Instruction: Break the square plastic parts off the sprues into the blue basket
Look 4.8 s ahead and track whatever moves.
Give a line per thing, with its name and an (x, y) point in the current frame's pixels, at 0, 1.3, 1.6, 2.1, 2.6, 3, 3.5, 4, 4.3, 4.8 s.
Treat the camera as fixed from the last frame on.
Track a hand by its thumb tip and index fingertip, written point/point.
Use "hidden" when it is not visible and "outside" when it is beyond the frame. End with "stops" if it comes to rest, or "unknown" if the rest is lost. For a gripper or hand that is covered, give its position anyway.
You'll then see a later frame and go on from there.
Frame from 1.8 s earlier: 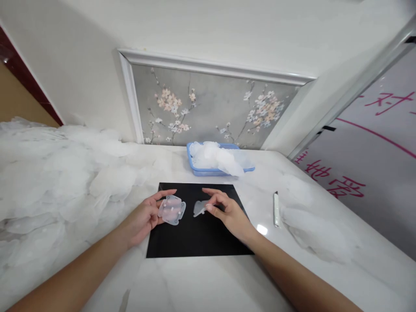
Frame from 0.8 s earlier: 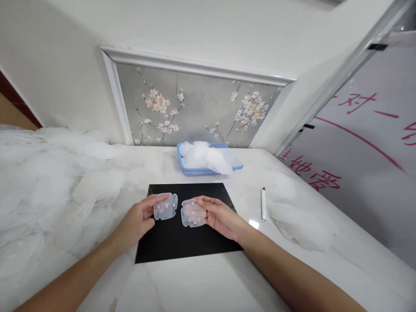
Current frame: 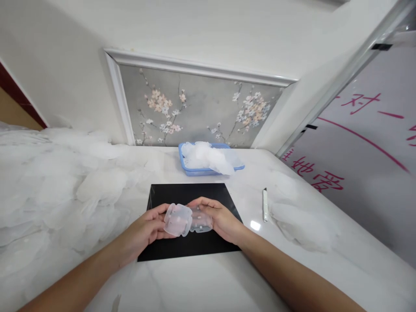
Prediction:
translucent square plastic part: (202, 220) (196, 218) (213, 228) (216, 226) (218, 225) (219, 226) (221, 222) (208, 243) stops
translucent square plastic part: hidden (159, 213) (175, 213) (188, 208) (189, 210) (187, 209) (206, 222) hidden hidden hidden
translucent square plastic part: hidden (156, 235) (172, 235) (172, 233) (163, 220) (167, 217) (173, 220) (176, 222) (176, 226) (178, 226)
translucent square plastic part: hidden (152, 247) (173, 246) (173, 247) (149, 227) (152, 223) (155, 222) (157, 225) stops
left hand: (172, 221)/(180, 208) (164, 204)/(157, 211) (177, 217)/(175, 207) (178, 236)/(179, 208) (167, 202)/(166, 205) (163, 212)/(166, 199) (168, 216)/(169, 199) (171, 216)/(173, 199) stops
right hand: (196, 205)/(191, 207) (199, 210)/(197, 210) (193, 207)/(199, 210) (196, 205)/(194, 203) (199, 206)/(194, 202) (199, 207)/(193, 203) (211, 207)/(210, 207) (194, 226)/(183, 203) (193, 233)/(179, 208) (192, 221)/(190, 225)

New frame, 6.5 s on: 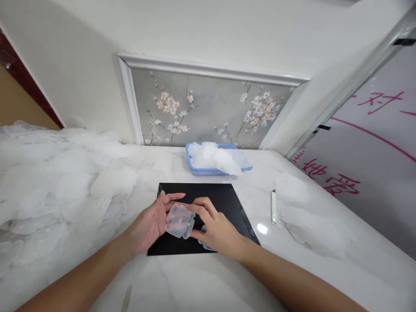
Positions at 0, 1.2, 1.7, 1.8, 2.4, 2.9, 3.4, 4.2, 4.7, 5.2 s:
translucent square plastic part: (207, 240) (231, 233) (233, 228) (236, 225) hidden hidden hidden hidden hidden hidden
translucent square plastic part: (180, 221) (194, 214) (199, 209) (203, 206) hidden hidden hidden hidden hidden hidden
bunch of translucent plastic parts: hidden hidden (167, 200) (172, 215) (170, 223) (172, 227) (170, 223) (173, 219) (173, 208) (177, 213)
left hand: (166, 190)/(184, 195) (119, 201)/(120, 183) (162, 216)/(172, 199) (181, 235)/(186, 207) (177, 220)/(173, 197) (176, 226)/(171, 214) (167, 215)/(176, 205) (175, 215)/(180, 215) (173, 196)/(175, 190) (180, 216)/(182, 194)
right hand: (189, 231)/(185, 206) (203, 209)/(203, 209) (206, 202)/(207, 203) (209, 200)/(211, 201) (200, 144)/(204, 145) (181, 212)/(174, 198) (210, 202)/(205, 195) (213, 209)/(203, 194) (214, 197)/(210, 198) (213, 198)/(208, 200)

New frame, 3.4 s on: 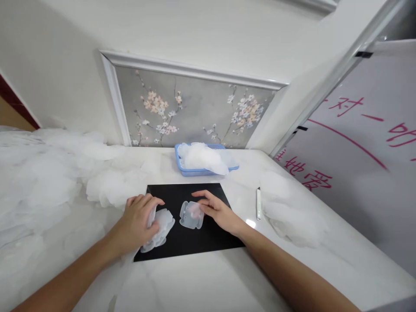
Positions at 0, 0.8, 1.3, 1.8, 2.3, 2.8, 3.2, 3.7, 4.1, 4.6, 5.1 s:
bunch of translucent plastic parts: (158, 229) (161, 224) (161, 213) (164, 218) (168, 223) (160, 210) (162, 211) (163, 213) (164, 214) (171, 222) (173, 221)
translucent square plastic part: (192, 215) (191, 214) (195, 209) (195, 212) (195, 233) (212, 214) (211, 215) (212, 216) (212, 217) (204, 224) (210, 222)
left hand: (155, 220)/(164, 209) (163, 220)/(168, 220) (160, 201)/(163, 194) (167, 221)/(171, 198) (157, 197)/(175, 200) (153, 196)/(164, 189) (158, 200)/(165, 191) (163, 204)/(168, 192) (155, 193)/(169, 193) (153, 195)/(176, 198) (155, 197)/(179, 200)
right hand: (198, 205)/(193, 198) (202, 212)/(192, 197) (202, 200)/(198, 200) (200, 201)/(196, 203) (180, 242)/(173, 229) (201, 203)/(198, 200) (202, 204)/(196, 200) (202, 205)/(196, 201) (202, 204)/(197, 202) (186, 233)/(190, 219) (188, 232)/(182, 233)

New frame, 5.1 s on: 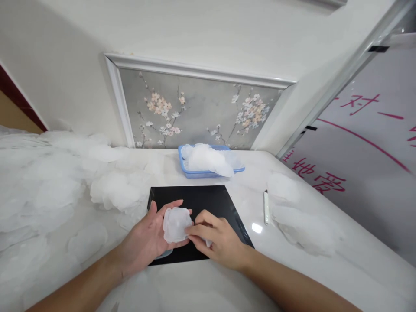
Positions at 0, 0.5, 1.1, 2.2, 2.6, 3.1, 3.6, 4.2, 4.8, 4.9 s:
translucent square plastic part: (216, 226) (222, 224) (221, 232) (227, 234) (224, 234) (206, 232) (225, 237) (229, 234) (218, 235) (209, 231)
translucent square plastic part: hidden hidden hidden (162, 230) (173, 221) (179, 225) (196, 214) (197, 214) hidden hidden
translucent square plastic part: hidden hidden hidden hidden hidden hidden (156, 234) (163, 220) (175, 221) (175, 221)
left hand: (159, 199)/(183, 202) (170, 232)/(177, 201) (166, 214)/(175, 197) (168, 218)/(161, 223) (168, 206)/(169, 205) (171, 216)/(176, 206) (158, 237)/(168, 223) (166, 204)/(161, 214) (159, 197)/(176, 201) (159, 197)/(176, 200)
right hand: (193, 236)/(186, 237) (206, 204)/(206, 204) (201, 211)/(203, 211) (204, 207)/(201, 211) (207, 207)/(205, 211) (192, 236)/(189, 217) (201, 211)/(205, 212) (207, 201)/(207, 212) (201, 222)/(204, 220) (197, 229)/(194, 217)

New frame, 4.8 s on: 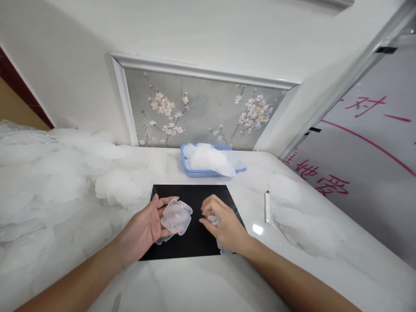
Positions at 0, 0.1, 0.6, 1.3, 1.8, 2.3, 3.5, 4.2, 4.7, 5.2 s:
translucent square plastic part: (218, 231) (210, 228) (212, 231) (214, 235) (212, 236) (194, 235) (191, 234) (203, 239) (212, 239) (207, 225)
translucent square plastic part: hidden hidden hidden (156, 213) (163, 212) (174, 216) hidden hidden hidden hidden
translucent square plastic part: hidden hidden hidden hidden hidden hidden (158, 222) (179, 221) (178, 214) hidden
translucent square plastic part: hidden hidden hidden hidden hidden hidden hidden (133, 241) (146, 225) (160, 223)
left hand: (162, 193)/(178, 197) (161, 193)/(177, 197) (168, 198)/(182, 201) (161, 217)/(161, 203) (159, 217)/(164, 193) (159, 223)/(166, 196) (145, 195)/(165, 202) (141, 243)/(156, 223) (151, 218)/(142, 222) (152, 200)/(166, 205)
right hand: (201, 219)/(205, 217) (198, 225)/(195, 214) (190, 224)/(189, 225) (190, 210)/(187, 205) (190, 212)/(202, 213) (186, 217)/(183, 219) (183, 225)/(187, 226) (183, 213)/(183, 213) (188, 215)/(183, 208) (195, 196)/(198, 206)

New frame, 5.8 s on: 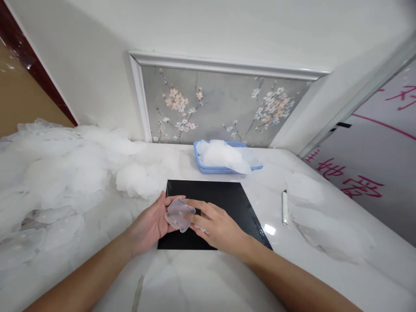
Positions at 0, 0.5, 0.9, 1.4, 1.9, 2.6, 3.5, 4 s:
translucent square plastic part: (225, 225) (227, 230) (230, 230) (227, 173) (212, 149) hidden hidden hidden
translucent square plastic part: (180, 214) (196, 205) (196, 207) hidden hidden hidden hidden hidden
translucent square plastic part: hidden hidden (154, 192) (174, 210) (174, 209) (178, 215) (200, 206) (203, 205)
left hand: (167, 190)/(187, 198) (158, 191)/(156, 191) (161, 191)/(157, 190) (175, 196)/(175, 203) (172, 196)/(178, 199) (168, 191)/(186, 201) (167, 191)/(165, 202) (167, 191)/(178, 196)
right hand: (195, 223)/(186, 222) (204, 204)/(204, 201) (206, 204)/(203, 199) (208, 157)/(214, 163) (197, 144)/(200, 142) (190, 225)/(181, 222) (207, 196)/(200, 191) (209, 195)/(204, 191)

